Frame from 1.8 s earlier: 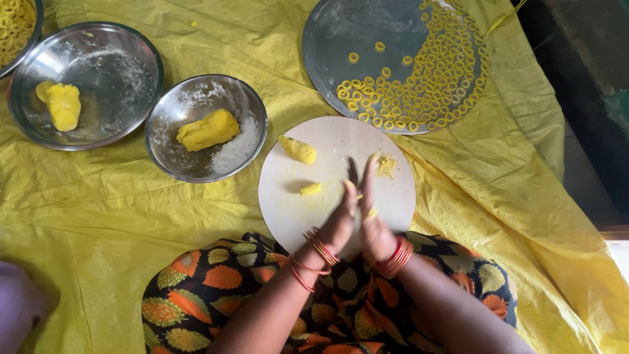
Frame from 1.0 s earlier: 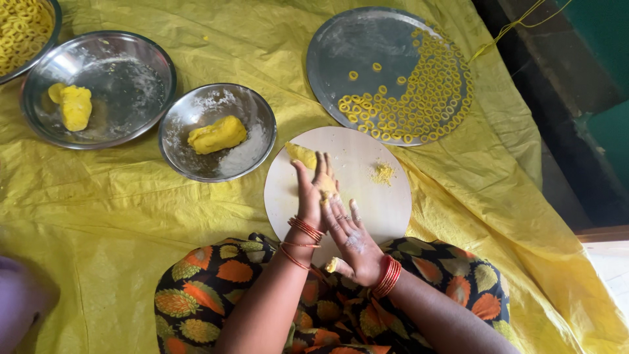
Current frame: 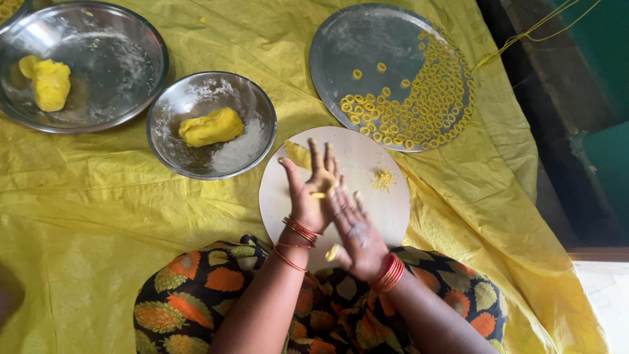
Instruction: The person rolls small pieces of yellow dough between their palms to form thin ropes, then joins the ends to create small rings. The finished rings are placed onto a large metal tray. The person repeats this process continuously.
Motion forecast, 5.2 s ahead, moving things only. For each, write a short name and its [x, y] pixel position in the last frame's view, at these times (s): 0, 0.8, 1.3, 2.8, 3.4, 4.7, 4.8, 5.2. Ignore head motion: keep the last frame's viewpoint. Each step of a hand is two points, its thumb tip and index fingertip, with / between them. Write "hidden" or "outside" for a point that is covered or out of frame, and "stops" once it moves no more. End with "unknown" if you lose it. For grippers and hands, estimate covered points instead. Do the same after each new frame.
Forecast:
thin yellow dough strand: [320, 195] [324, 204] [327, 196] [321, 199] [322, 205] [314, 204] [322, 195] [307, 209]
left hand: [278, 163]/[314, 137] [277, 161]/[319, 134] [291, 165]/[332, 141] [287, 160]/[330, 133] [279, 158]/[325, 131] [280, 159]/[324, 132] [288, 161]/[331, 137] [278, 158]/[323, 131]
right hand: [327, 250]/[335, 190] [367, 247]/[349, 193] [334, 247]/[341, 187] [329, 261]/[334, 201] [363, 254]/[366, 192] [324, 259]/[331, 198] [324, 243]/[336, 184] [323, 270]/[325, 210]

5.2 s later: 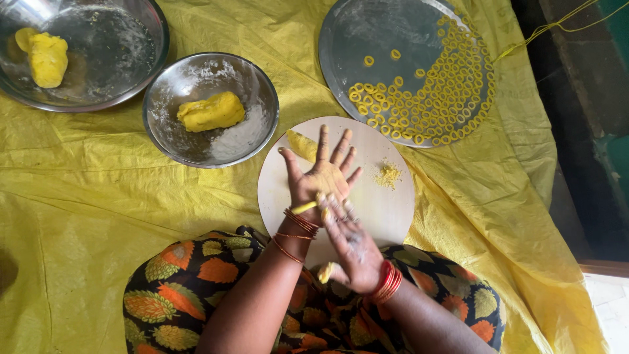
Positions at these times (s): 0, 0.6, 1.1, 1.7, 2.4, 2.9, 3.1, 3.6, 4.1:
thin yellow dough strand: [307, 206] [325, 192] [371, 178] [378, 174] [375, 182] [370, 187] [370, 189] [375, 195] [366, 191]
left hand: [279, 151]/[328, 124] [290, 154]/[340, 133] [350, 170]/[368, 171] [357, 172]/[361, 163] [363, 177]/[365, 171] [365, 184]/[367, 181] [365, 187]/[368, 186] stops
right hand: [320, 271]/[325, 209] [347, 212]/[347, 197] [392, 180]/[393, 174] [399, 179]/[402, 168] [391, 183]/[391, 173] [377, 190]/[377, 180] [375, 192]/[375, 181] [376, 196]/[382, 179] [375, 194]/[372, 183]

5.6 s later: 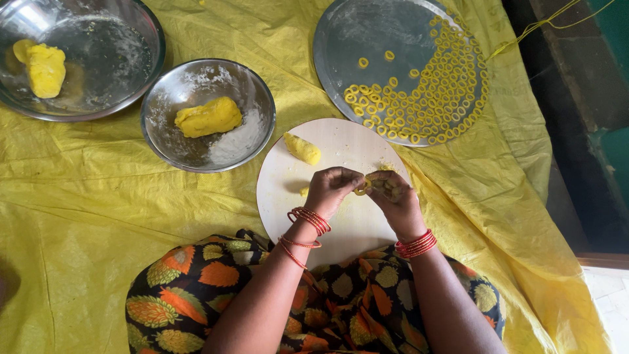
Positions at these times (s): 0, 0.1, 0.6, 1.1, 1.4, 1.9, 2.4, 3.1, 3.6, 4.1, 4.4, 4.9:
left hand: [360, 181]/[360, 177] [361, 180]/[361, 179] [358, 183]/[361, 180] [359, 181]/[361, 178] [362, 185]/[363, 182] [362, 180]/[362, 184] [359, 185]/[363, 180] [363, 187]/[364, 181] [363, 181]/[361, 180] [360, 182]/[363, 179] [360, 179]/[362, 178] [346, 171]/[344, 165]

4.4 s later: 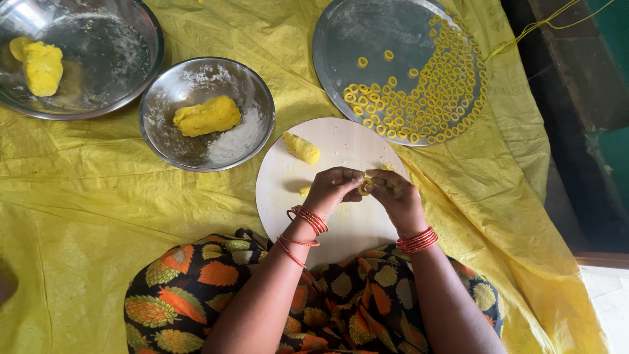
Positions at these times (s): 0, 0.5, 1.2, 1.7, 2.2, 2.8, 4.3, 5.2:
thin yellow dough strand: [366, 186] [365, 192] [408, 172] hidden hidden hidden hidden hidden
small yellow dough lump: [304, 191] hidden hidden [334, 191] [353, 184] [353, 180] [332, 175] [310, 188]
left hand: [358, 179]/[361, 178] [345, 171]/[342, 164] [329, 189]/[321, 170] [324, 195]/[329, 186] [347, 192]/[350, 179] [348, 179]/[348, 176] [336, 180]/[335, 175] [301, 191]/[300, 191]
right hand: [370, 188]/[369, 173] [365, 198]/[362, 187] [396, 170]/[398, 158] [358, 195]/[361, 177] [355, 195]/[359, 178] [360, 185]/[362, 176] [369, 183]/[364, 170] [375, 176]/[370, 166]

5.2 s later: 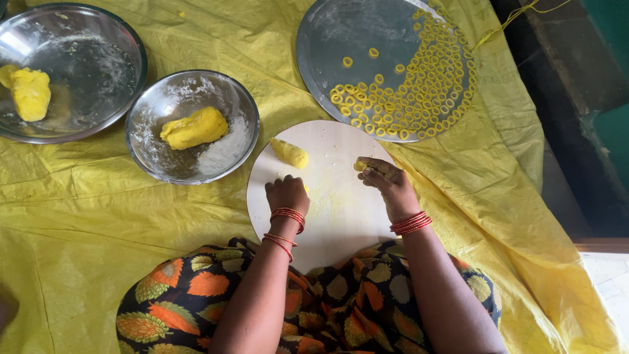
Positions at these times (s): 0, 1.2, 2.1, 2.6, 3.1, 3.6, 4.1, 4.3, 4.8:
small yellow dough lump: [305, 189] [291, 191] [291, 191] [291, 191] [291, 191] [291, 191] [291, 191] [291, 191] hidden
small yellow dough piece: [361, 165] hidden [368, 192] [303, 203] [317, 199] [331, 195] [335, 194] [321, 196] [305, 188]
left hand: [298, 192]/[297, 192] [363, 188]/[362, 164] [349, 188]/[353, 159] [272, 153]/[280, 123] [298, 159]/[306, 138] [308, 165]/[324, 144] [301, 165]/[345, 148] [287, 163]/[331, 142] [257, 158]/[302, 124]
right hand: [366, 173]/[362, 163] [373, 176]/[382, 144] [373, 186]/[366, 150] [313, 267]/[313, 202] [323, 249]/[331, 185] [327, 231]/[341, 170] [322, 221]/[345, 163] [329, 235]/[336, 173] [332, 258]/[344, 189]

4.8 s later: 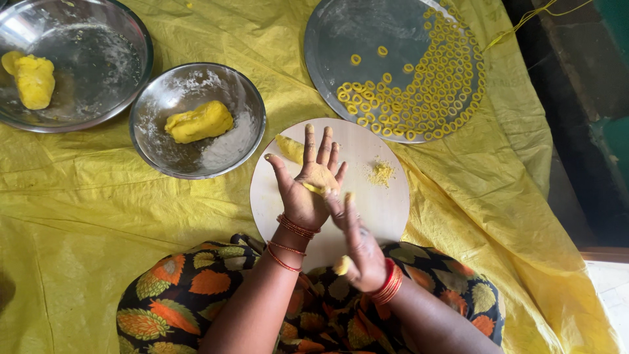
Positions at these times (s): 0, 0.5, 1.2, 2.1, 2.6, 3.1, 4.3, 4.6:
small yellow dough piece: [314, 189] [321, 197] [314, 201] [318, 207] hidden hidden [300, 218] [317, 222]
left hand: [267, 158]/[313, 125] [273, 161]/[314, 128] [276, 160]/[308, 130] [268, 173]/[321, 143] [293, 199]/[343, 164] [284, 189]/[336, 168] [256, 182]/[306, 150] [263, 181]/[315, 152]
right hand: [340, 261]/[355, 191] [323, 259]/[338, 193] [313, 277]/[323, 210] [391, 245]/[381, 194] [327, 299]/[341, 222] [321, 288]/[334, 219] [328, 297]/[333, 224] [346, 279]/[351, 209]

